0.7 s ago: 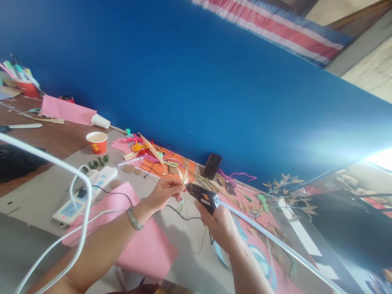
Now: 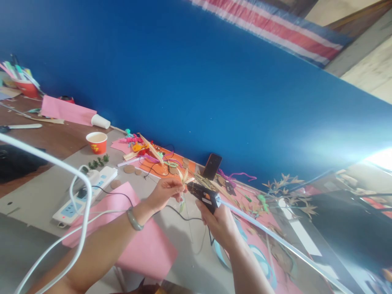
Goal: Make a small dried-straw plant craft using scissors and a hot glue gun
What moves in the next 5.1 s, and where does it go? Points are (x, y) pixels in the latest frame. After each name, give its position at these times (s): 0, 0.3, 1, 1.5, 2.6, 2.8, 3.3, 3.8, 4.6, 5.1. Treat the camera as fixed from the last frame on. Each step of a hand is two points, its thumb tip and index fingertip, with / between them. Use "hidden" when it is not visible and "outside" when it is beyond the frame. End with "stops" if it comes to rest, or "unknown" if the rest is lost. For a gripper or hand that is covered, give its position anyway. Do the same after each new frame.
black hot glue gun: (205, 196) (205, 198) (205, 198) (218, 190) (219, 215) (216, 216) (221, 214) hidden hidden hidden
small dried-straw leaf sprig: (184, 179) (184, 180) (184, 179) (184, 179) (178, 169) (182, 168) (205, 170) (207, 169) (210, 172) (210, 171)
left hand: (184, 187)/(182, 189) (184, 188)/(182, 190) (185, 188)/(182, 190) (184, 187)/(182, 188) (180, 176)/(177, 177) (185, 175)/(183, 176) (206, 179)/(203, 181) (206, 177)/(203, 180) (209, 179)/(203, 182) (209, 179)/(202, 182)
right hand: (198, 201)/(205, 217) (197, 202)/(205, 218) (198, 203)/(205, 218) (207, 195)/(209, 214) (218, 222)/(224, 228) (218, 219)/(221, 217) (210, 178)/(204, 179) (210, 175)/(204, 180) (211, 177)/(207, 182) (211, 177)/(207, 184)

